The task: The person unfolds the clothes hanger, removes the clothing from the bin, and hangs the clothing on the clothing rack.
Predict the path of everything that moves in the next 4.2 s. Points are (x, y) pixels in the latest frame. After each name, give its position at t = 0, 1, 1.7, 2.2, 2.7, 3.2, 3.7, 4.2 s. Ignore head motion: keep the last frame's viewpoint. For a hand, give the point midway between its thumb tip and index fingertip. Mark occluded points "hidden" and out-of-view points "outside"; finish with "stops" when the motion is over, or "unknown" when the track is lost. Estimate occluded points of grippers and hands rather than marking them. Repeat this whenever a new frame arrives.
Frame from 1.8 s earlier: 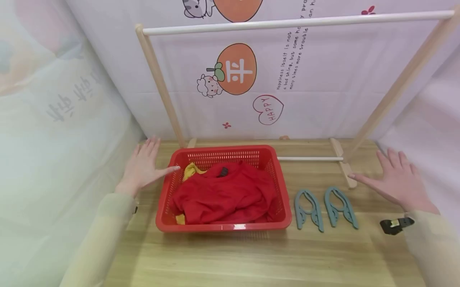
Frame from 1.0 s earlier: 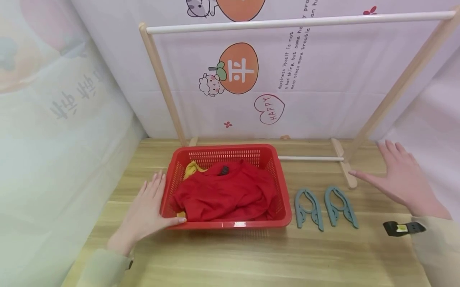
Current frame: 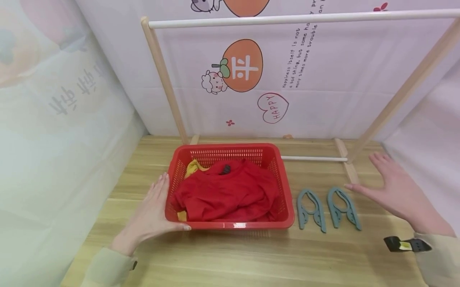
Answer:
teal folding clothes hanger: (343, 206) (343, 206) (343, 206) (343, 206) (343, 206) (344, 207) (341, 200) (334, 177)
red plastic basket: (228, 187) (229, 187) (237, 186) stops
left hand: (183, 200) (186, 198) (192, 192) (193, 188) unknown
right hand: (366, 170) (354, 198) (352, 206) (353, 209) (357, 210) (358, 210) (356, 203) (348, 181)

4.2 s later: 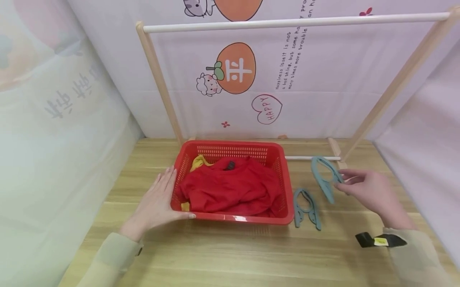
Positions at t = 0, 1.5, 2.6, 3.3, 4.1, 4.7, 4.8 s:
teal folding clothes hanger: (327, 175) (277, 161) (250, 167) (235, 160) (239, 144) (243, 143) (244, 143)
right hand: (340, 179) (294, 162) (266, 166) (251, 158) (251, 132) (267, 121) (269, 121)

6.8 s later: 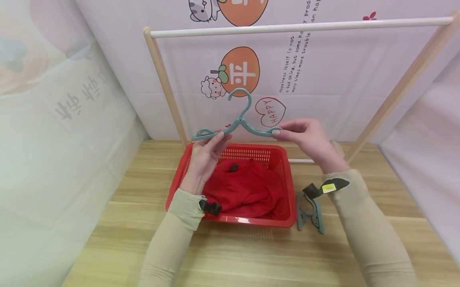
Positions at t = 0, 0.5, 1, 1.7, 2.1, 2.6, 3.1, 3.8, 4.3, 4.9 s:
teal folding clothes hanger: (240, 120) (243, 123) (244, 125) (242, 125) (241, 124) (237, 123) (233, 120) (234, 122) (231, 120) (223, 115)
left hand: (227, 132) (229, 134) (229, 135) (229, 136) (227, 134) (224, 133) (220, 132) (221, 133) (216, 131) (209, 129)
right hand: (278, 131) (276, 135) (277, 136) (278, 135) (282, 132) (288, 126) (299, 124) (307, 115) (309, 120) (310, 130)

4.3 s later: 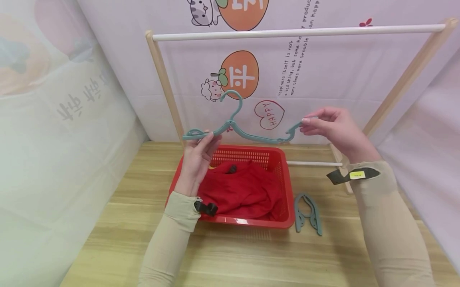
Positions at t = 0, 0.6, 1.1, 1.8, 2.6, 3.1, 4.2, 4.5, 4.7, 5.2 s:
teal folding clothes hanger: (231, 121) (223, 117) (221, 116) (226, 120) (230, 121) (234, 122) (237, 123) (237, 125) (237, 128) (242, 128)
left hand: (216, 133) (209, 130) (209, 130) (213, 133) (217, 134) (212, 134) (211, 135) (209, 132) (207, 132) (200, 128)
right hand: (307, 122) (308, 132) (306, 133) (295, 136) (284, 141) (288, 143) (292, 143) (292, 145) (292, 146) (296, 145)

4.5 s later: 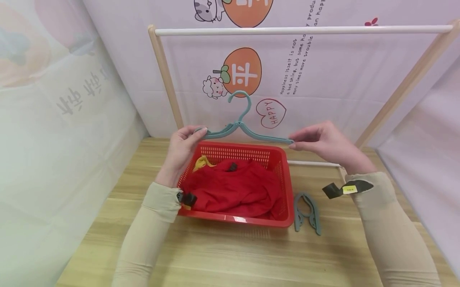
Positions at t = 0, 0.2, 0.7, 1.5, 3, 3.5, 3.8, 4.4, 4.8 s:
teal folding clothes hanger: (239, 123) (239, 126) (244, 126) (249, 130) (271, 104) (277, 112) (281, 116) (284, 117) (289, 119)
left hand: (210, 130) (209, 129) (201, 125) (196, 118) (189, 123) (197, 127) (201, 129) (208, 129) (211, 139)
right hand: (294, 144) (294, 145) (298, 145) (303, 148) (319, 134) (303, 124) (285, 117) (287, 118) (292, 119)

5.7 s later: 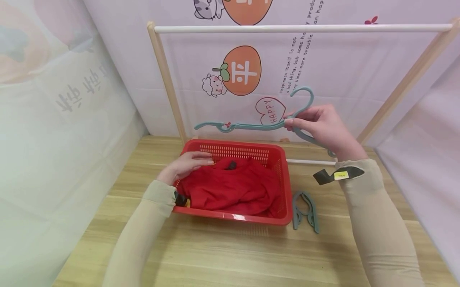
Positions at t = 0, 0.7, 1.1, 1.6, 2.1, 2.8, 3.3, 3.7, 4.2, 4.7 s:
teal folding clothes hanger: (287, 120) (289, 126) (291, 125) (295, 130) (294, 132) (302, 133) (304, 132) (297, 131) (288, 130) (282, 131)
red shirt: (230, 187) (230, 187) (230, 183) (228, 184) (228, 185) (228, 179) stops
left hand: (215, 158) (215, 165) (212, 150) (205, 154) (202, 157) (205, 139) (212, 133) (219, 133) (229, 133) (232, 132)
right hand: (290, 121) (292, 126) (295, 126) (297, 131) (297, 132) (304, 135) (307, 135) (301, 133) (291, 130) (284, 131)

